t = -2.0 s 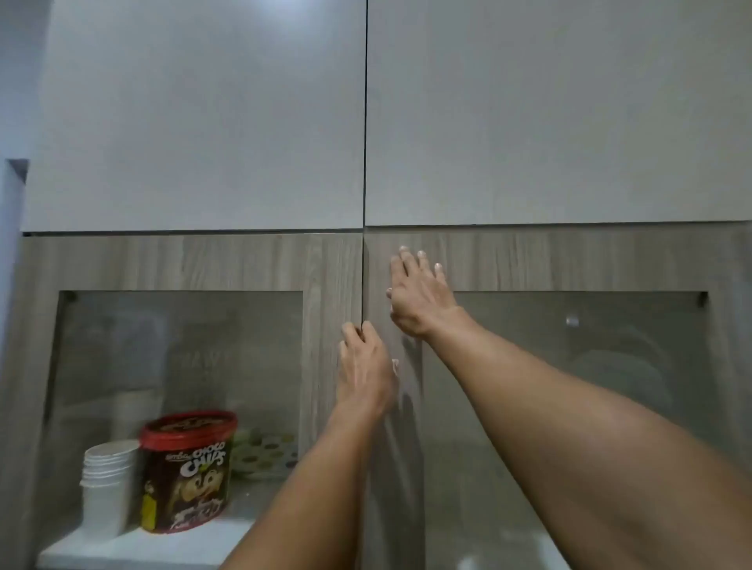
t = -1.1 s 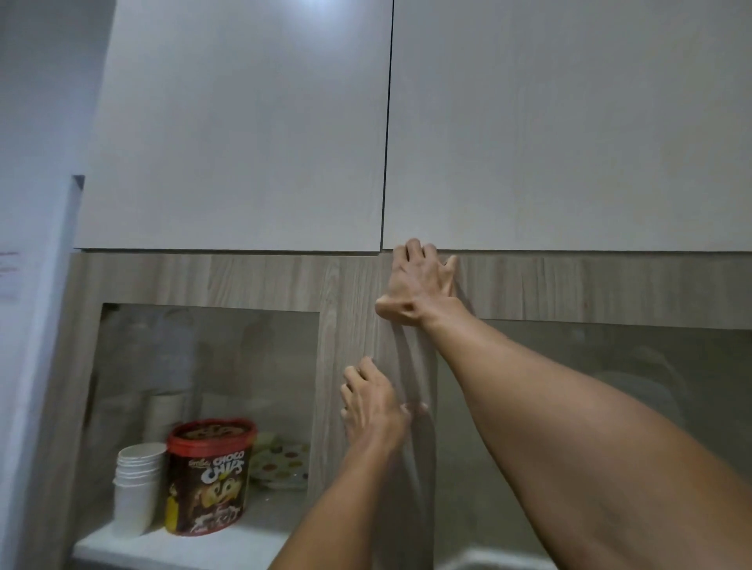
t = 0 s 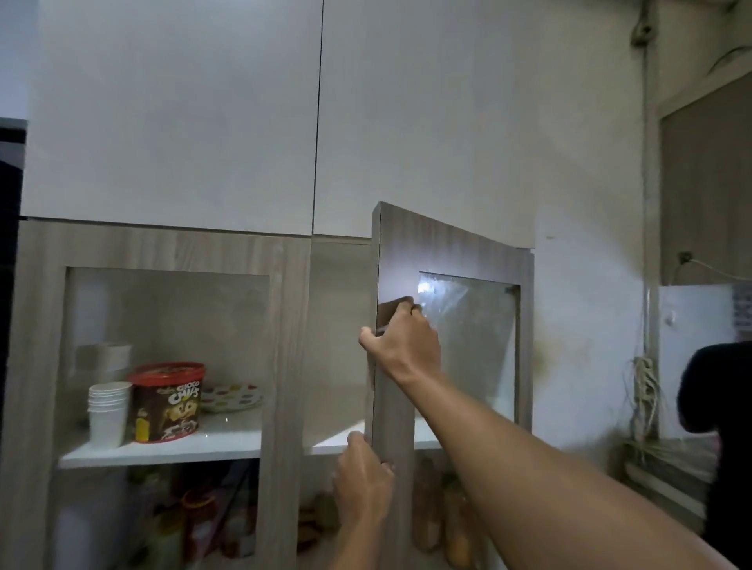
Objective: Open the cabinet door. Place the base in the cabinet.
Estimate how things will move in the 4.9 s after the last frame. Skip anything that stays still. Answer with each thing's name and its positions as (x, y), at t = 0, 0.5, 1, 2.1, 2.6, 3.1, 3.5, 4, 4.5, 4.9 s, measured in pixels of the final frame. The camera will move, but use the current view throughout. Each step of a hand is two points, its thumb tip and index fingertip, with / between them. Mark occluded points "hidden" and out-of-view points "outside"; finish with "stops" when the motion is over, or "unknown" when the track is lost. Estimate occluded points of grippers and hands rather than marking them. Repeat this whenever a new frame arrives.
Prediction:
wood-framed glass cabinet door: (458, 411) (552, 468) (676, 444) (684, 465) (703, 476) stops
left hand: (389, 456)/(369, 443) outside outside outside outside/(727, 426) (459, 411)/(421, 381) (354, 392)/(326, 367) (155, 454)/(107, 442) outside outside
right hand: (366, 326)/(403, 309) (541, 381)/(557, 393) outside outside outside (512, 401)/(516, 394) (399, 391)/(407, 387) (205, 442)/(210, 431) outside outside

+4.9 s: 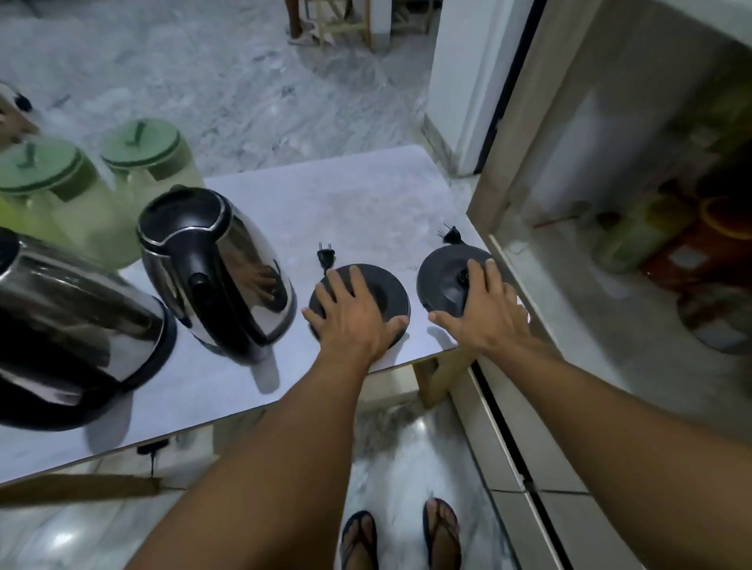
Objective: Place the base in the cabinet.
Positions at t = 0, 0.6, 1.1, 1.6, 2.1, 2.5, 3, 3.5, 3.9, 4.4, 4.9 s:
round black kettle base: (361, 303) (361, 302) (368, 313) (379, 335) (383, 317) (394, 239) (645, 313) hidden hidden hidden hidden
round black kettle base: (458, 282) (462, 281) (461, 287) (470, 301) (487, 287) (559, 226) hidden hidden hidden hidden hidden
left hand: (406, 313)/(352, 263) (411, 328)/(350, 287) (423, 350)/(357, 299) (411, 385)/(372, 322) (414, 374)/(376, 300) (433, 330)/(396, 208) (597, 548)/(722, 233) unknown
right hand: (430, 311)/(475, 259) (425, 313)/(470, 266) (425, 320)/(467, 278) (431, 335)/(477, 290) (445, 325)/(494, 272) (486, 279)/(571, 193) unknown

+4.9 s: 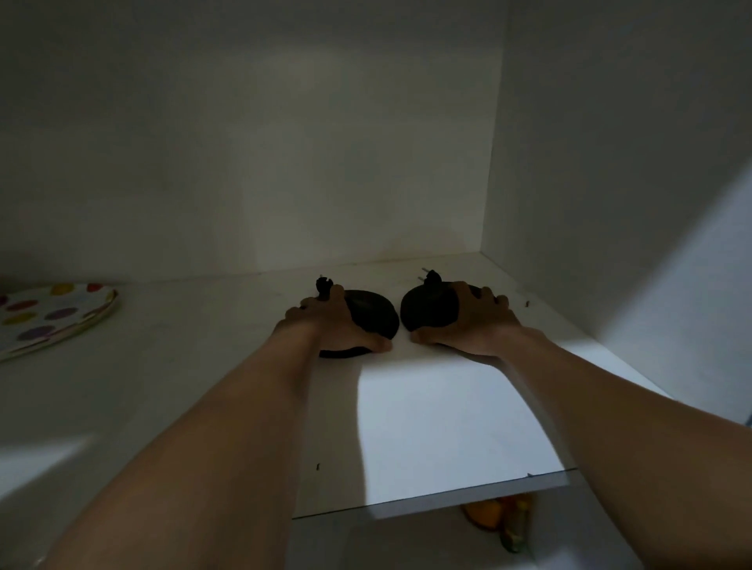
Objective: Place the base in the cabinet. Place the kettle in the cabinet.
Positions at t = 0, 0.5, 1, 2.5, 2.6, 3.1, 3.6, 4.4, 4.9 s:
round black kettle base: (447, 310) (462, 328) stops
left hand: (396, 347)/(341, 287) (378, 322)/(319, 276) unknown
right hand: (410, 337)/(447, 285) (435, 318)/(470, 273) outside/(260, 426) unknown

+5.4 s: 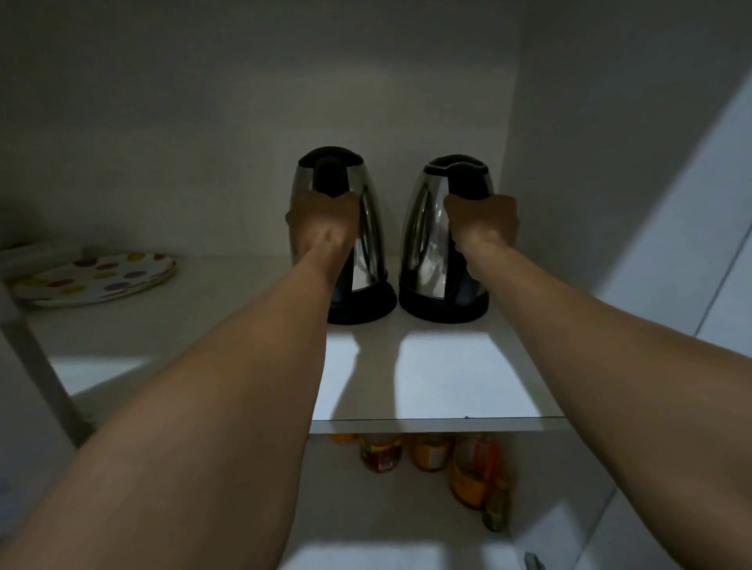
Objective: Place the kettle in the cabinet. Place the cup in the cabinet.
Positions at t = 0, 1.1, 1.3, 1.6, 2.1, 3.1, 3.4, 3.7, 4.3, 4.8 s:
round black kettle base: (358, 309) (358, 309) (362, 311) (367, 300) (391, 282) (400, 290) (400, 290) hidden hidden hidden
round black kettle base: (443, 313) (443, 313) (442, 312) (446, 301) (461, 282) (487, 286) (487, 286) hidden hidden hidden
steel kettle with black handle: (337, 233) (346, 235) (345, 235) (351, 227) (387, 218) stops
steel kettle with black handle: (448, 235) (452, 235) (451, 234) (457, 228) (473, 219) stops
left hand: (348, 193)/(346, 212) (366, 275)/(342, 271) (375, 299)/(337, 275) (376, 284)/(344, 260) (400, 268)/(379, 247) (375, 277)/(338, 257) (168, 336)/(111, 295) unknown
right hand: (448, 197)/(457, 212) (441, 275)/(460, 271) (438, 289)/(467, 275) (445, 281)/(473, 267) (458, 267)/(489, 250) (431, 285)/(469, 257) (242, 303)/(287, 245) unknown

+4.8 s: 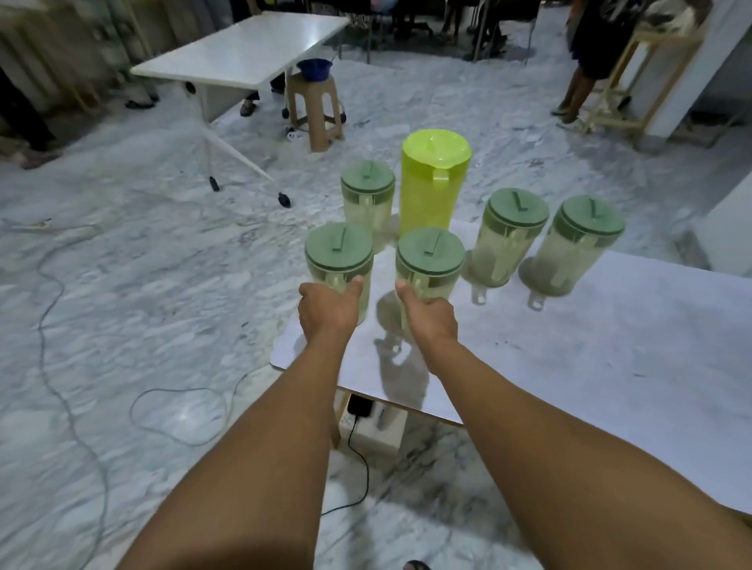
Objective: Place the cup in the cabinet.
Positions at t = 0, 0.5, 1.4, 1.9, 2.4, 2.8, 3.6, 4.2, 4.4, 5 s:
translucent pitcher with green lid: (428, 280) (443, 296) hidden hidden hidden hidden hidden hidden hidden hidden
left hand: (356, 277)/(317, 292) (347, 247)/(344, 274) unknown
right hand: (400, 277)/(414, 303) (433, 265)/(427, 289) unknown

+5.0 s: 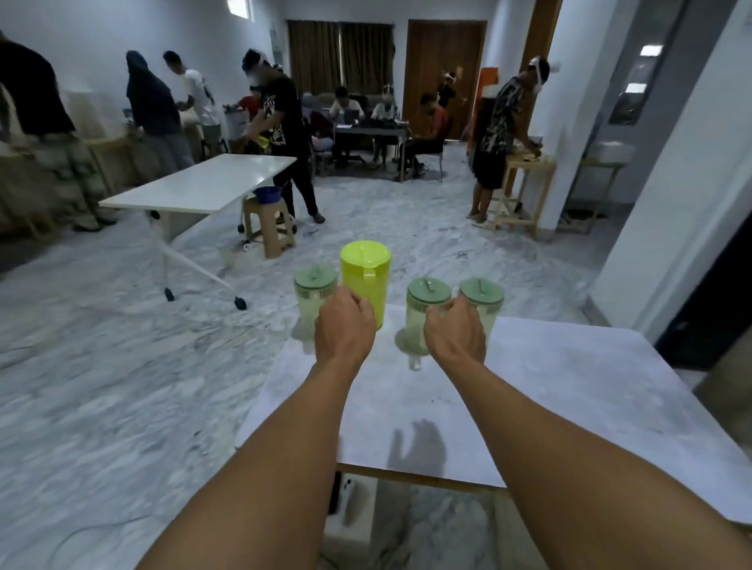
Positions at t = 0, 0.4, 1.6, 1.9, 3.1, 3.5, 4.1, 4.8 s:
translucent pitcher with green lid: (425, 313) (427, 306) (695, 317) outside hidden hidden hidden hidden
translucent pitcher with green lid: (481, 308) (477, 306) outside hidden hidden hidden hidden hidden
left hand: (359, 296)/(356, 303) (435, 318)/(416, 313) outside unknown
right hand: (435, 305)/(450, 307) (465, 310)/(477, 327) outside unknown

